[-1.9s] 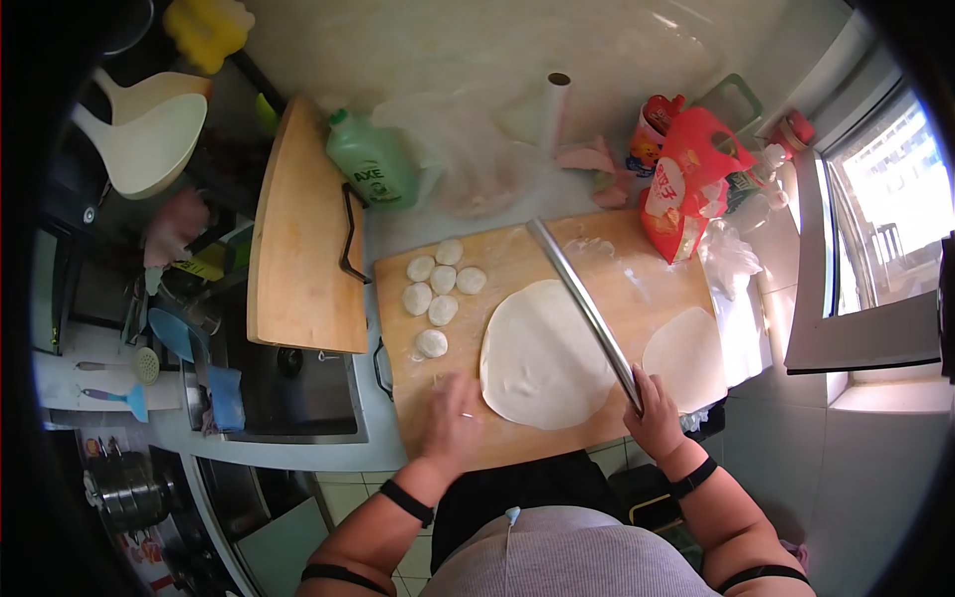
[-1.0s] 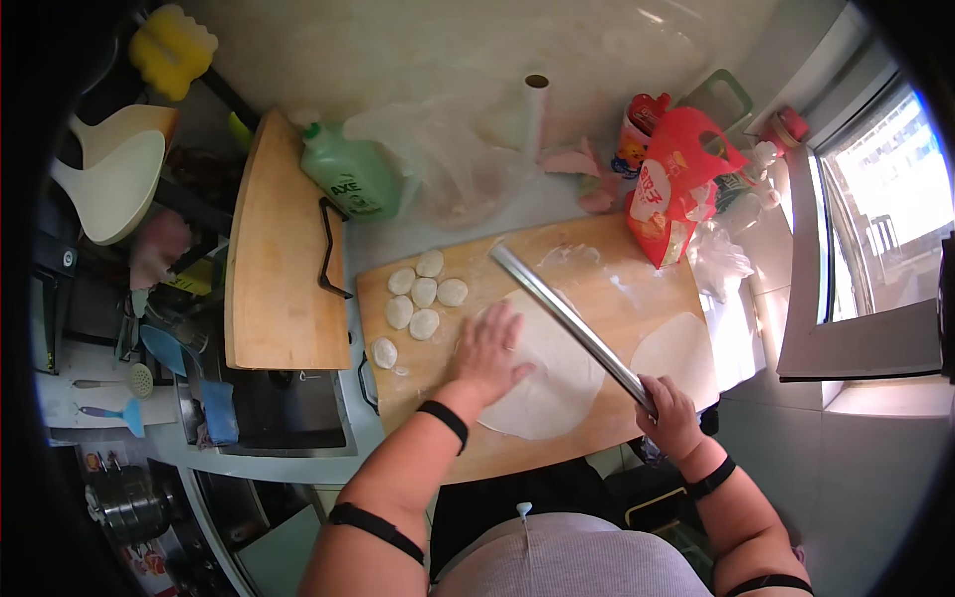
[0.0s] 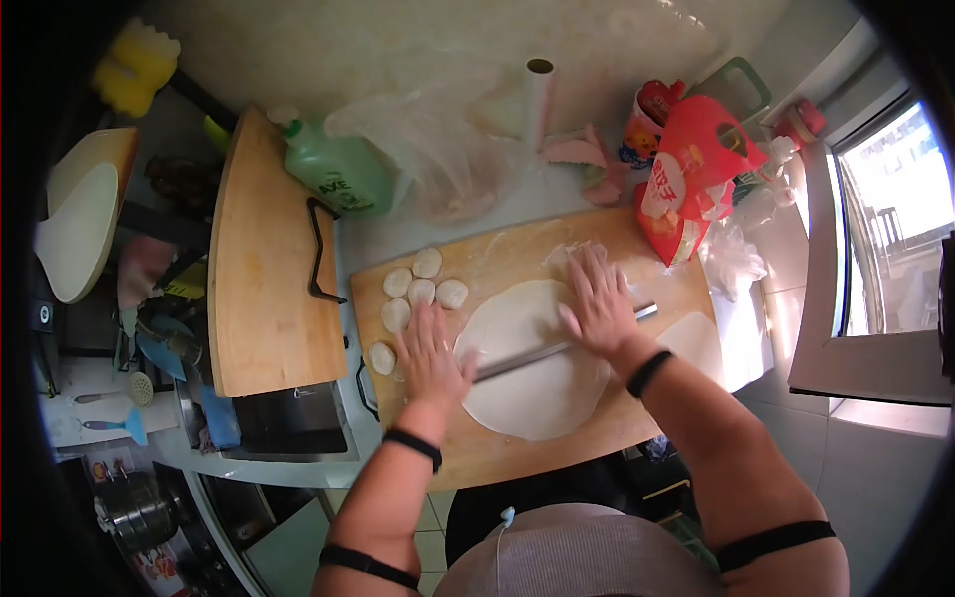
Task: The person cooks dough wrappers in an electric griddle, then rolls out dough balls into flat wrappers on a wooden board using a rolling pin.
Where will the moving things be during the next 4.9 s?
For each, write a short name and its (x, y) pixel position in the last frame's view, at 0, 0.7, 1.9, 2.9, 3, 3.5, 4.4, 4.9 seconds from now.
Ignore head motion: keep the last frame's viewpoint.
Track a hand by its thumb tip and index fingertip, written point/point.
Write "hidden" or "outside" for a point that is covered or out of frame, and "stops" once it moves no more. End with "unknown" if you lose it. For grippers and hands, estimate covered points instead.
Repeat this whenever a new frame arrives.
steel rolling pin: (537, 354) (527, 309) (609, 301) (615, 343) stops
smaller raw dough wrapper: (689, 349) (689, 349) (689, 349) (689, 349) (689, 349) (679, 354) (683, 363) (342, 594)
left hand: (469, 352)/(435, 306) (468, 338)/(439, 292) (431, 447)/(401, 415) (378, 502)/(371, 492) (386, 534)/(378, 527) (412, 576)/(408, 571) (430, 568)/(427, 563) outside
right hand: (561, 309)/(577, 258) (550, 294)/(561, 248) (623, 384)/(630, 368) (701, 401)/(708, 402) (705, 383)/(697, 387) (704, 395)/(702, 396) (723, 384)/(721, 375) outside

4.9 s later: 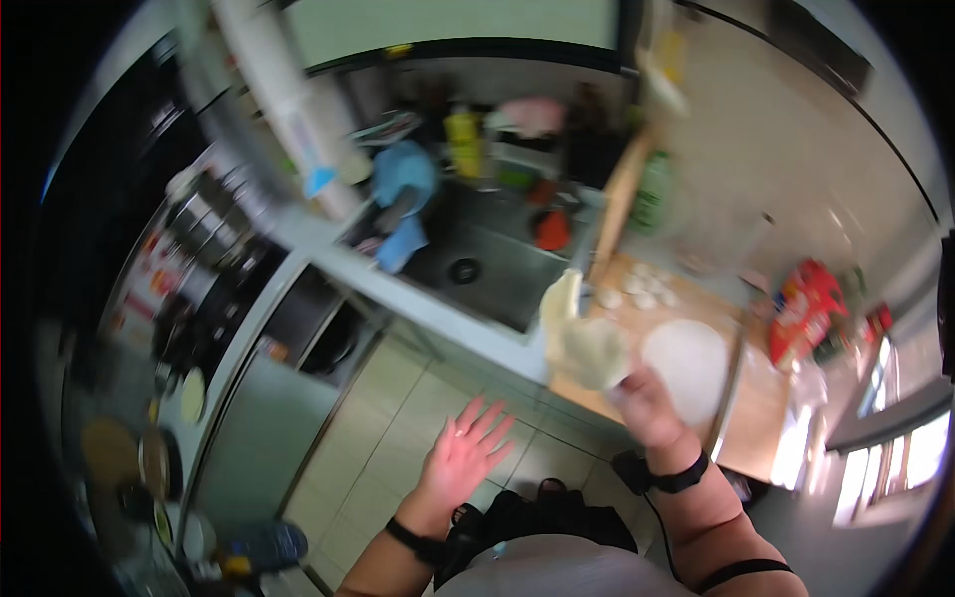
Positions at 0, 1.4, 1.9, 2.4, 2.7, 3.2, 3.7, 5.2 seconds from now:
smaller raw dough wrapper: (583, 340) (148, 469) (166, 457) (133, 444) (135, 430) (133, 424) (131, 444) (161, 443)
cooked flat wrapper: hidden hidden hidden (165, 469) (165, 469) (165, 469) (165, 467) (184, 396)
bronze electric griddle lid: hidden (109, 462) (136, 465) (105, 447) (112, 423) (117, 413) stops
left hand: (447, 415)/(488, 400) (154, 480)/(144, 465) (166, 509)/(161, 499) (105, 460)/(102, 457) (84, 411)/(83, 411) (86, 405)/(83, 401) (150, 452)/(149, 448) (177, 419)/(179, 417)
right hand: (599, 396)/(583, 368) (145, 483)/(140, 476) (162, 470)/(158, 462) (126, 450)/(124, 445) (128, 436)/(126, 430) (128, 430)/(125, 423) (126, 446)/(123, 439) (155, 439)/(159, 422)

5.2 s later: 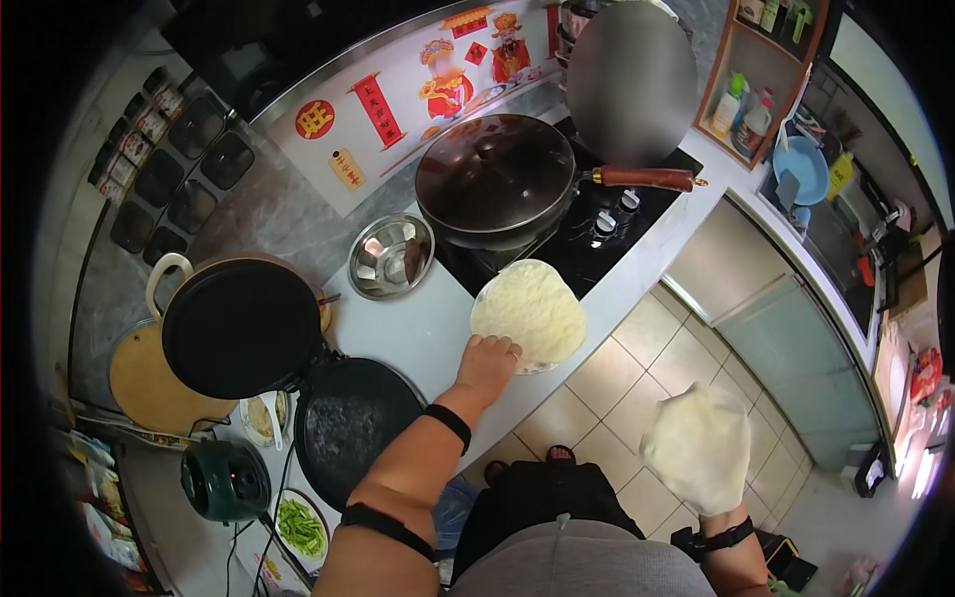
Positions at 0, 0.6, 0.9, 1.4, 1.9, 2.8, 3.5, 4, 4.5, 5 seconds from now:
smaller raw dough wrapper: (698, 446) (495, 449) (368, 462) (350, 447) (367, 443) (373, 446) (374, 450) (364, 444) stops
left hand: (506, 361)/(511, 356) (438, 472)/(459, 459) (342, 499)/(349, 487) (349, 475)/(335, 454) (326, 446)/(321, 447) (342, 451)/(342, 446) (339, 436)/(336, 431) (320, 432)/(315, 428) (332, 464)/(331, 454) (148, 344)/(138, 336)
right hand: (669, 443)/(689, 400) (443, 475)/(423, 447) (335, 479)/(320, 457) (366, 455)/(353, 451) (387, 460)/(376, 442) (386, 455)/(379, 444) (372, 435)/(372, 426) (352, 412)/(349, 404) (378, 460)/(360, 446) (377, 455)/(363, 440)

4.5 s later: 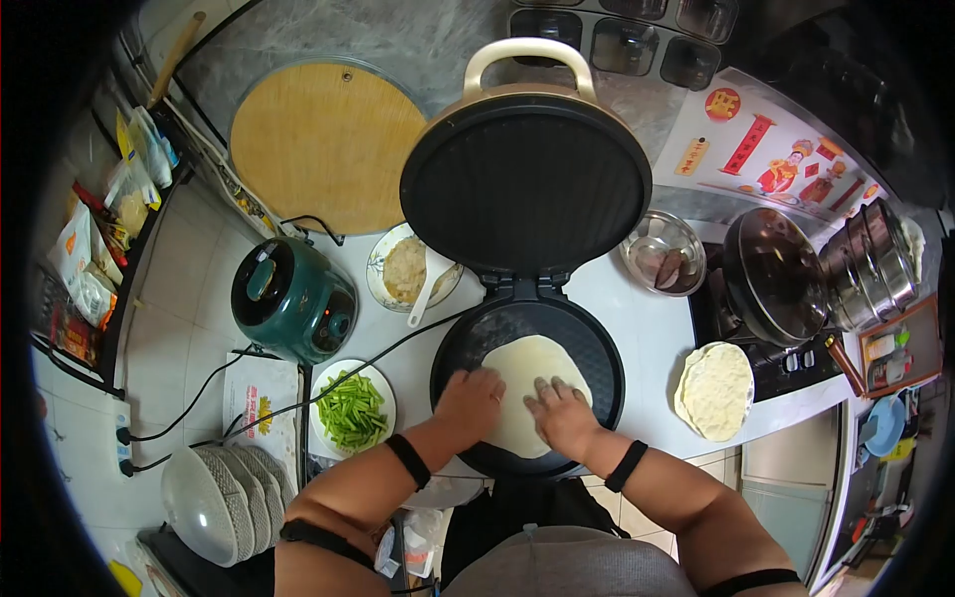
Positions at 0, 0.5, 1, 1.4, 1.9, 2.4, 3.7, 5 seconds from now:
smaller raw dough wrapper: (533, 393) (531, 390) (537, 412) (537, 412) hidden hidden hidden hidden
cooked flat wrapper: (715, 390) (715, 390) (715, 390) (715, 390) (713, 390) (709, 389) (736, 398) hidden
bronze electric griddle lid: (525, 181) (525, 181) (531, 217) (545, 380) (533, 387) (600, 388) (600, 388) hidden
left hand: (498, 398)/(504, 387) (465, 97)/(444, 71) (510, 97)/(487, 88) (502, 508)/(511, 502) (507, 517)/(517, 514) (689, 417)/(678, 383) (721, 438)/(724, 424) (789, 579)/(787, 575)
right hand: (540, 422)/(530, 397) (549, 419)/(540, 393) (705, 485)/(714, 463) (720, 463)/(734, 439) (733, 428)/(747, 414) (738, 425)/(749, 414) (731, 536)/(737, 532) outside

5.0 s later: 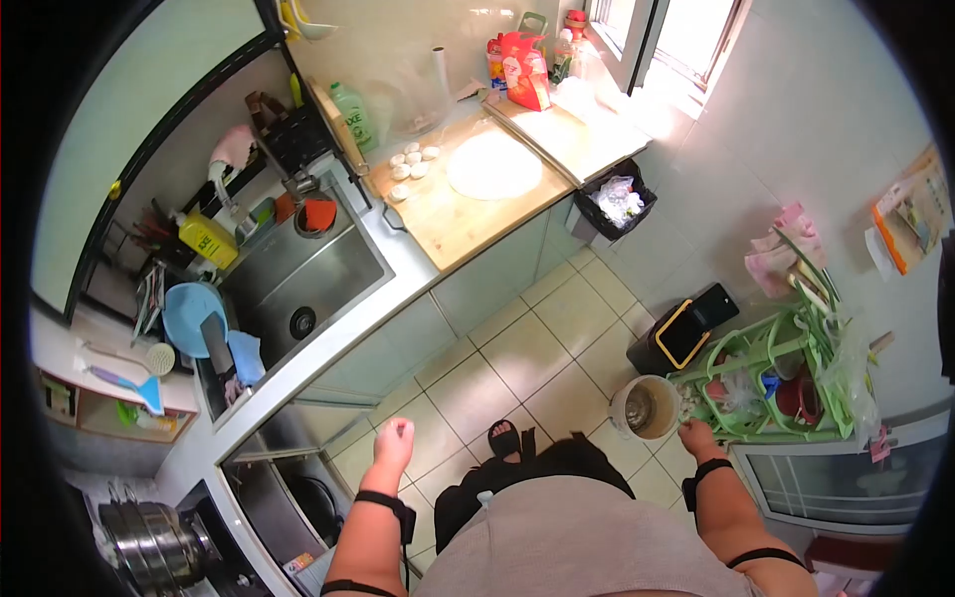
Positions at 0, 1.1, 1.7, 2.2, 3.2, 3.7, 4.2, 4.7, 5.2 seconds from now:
steel rolling pin: (533, 145) (526, 111) (519, 89) (519, 89) (519, 89) (519, 89) (523, 114) stops
left hand: (410, 424)/(408, 427) (457, 201)/(447, 210) (460, 198)/(453, 205) (460, 192)/(453, 201) (461, 192)/(453, 200) (467, 199)/(460, 206) (521, 189)/(499, 169) (507, 186)/(480, 169) (498, 186)/(485, 169)
right hand: (676, 433)/(681, 433) (573, 150)/(571, 144) (532, 53)/(528, 54) (526, 90)/(527, 92) (532, 56)/(531, 56) (497, 115)/(499, 116) (545, 131)/(537, 117) (564, 134)/(557, 123) (567, 137)/(564, 129)

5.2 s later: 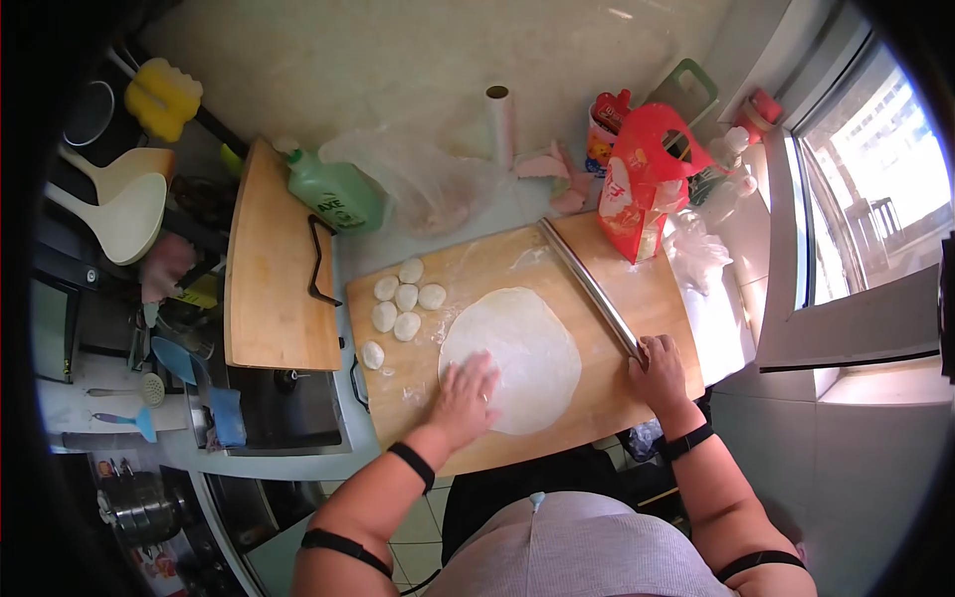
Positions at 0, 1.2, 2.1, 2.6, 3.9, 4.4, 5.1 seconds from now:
steel rolling pin: (598, 296) (520, 374) (527, 406) (530, 410) (597, 314) (563, 329) (543, 338)
large round dough sheet: (509, 360) (507, 348) (514, 365) (516, 367) (605, 314) (595, 334) (576, 347)
left hand: (498, 408)/(492, 370) (532, 383)/(517, 345) (545, 439)/(535, 400) (548, 450)/(539, 410) (508, 308)/(482, 263) (531, 391)/(538, 377) (533, 386)/(535, 390)
right hand: (639, 359)/(643, 340) (544, 367)/(526, 338) (539, 433)/(529, 393) (539, 436)/(536, 385) (618, 360)/(623, 334) (569, 407)/(562, 374) (616, 409)/(604, 378)

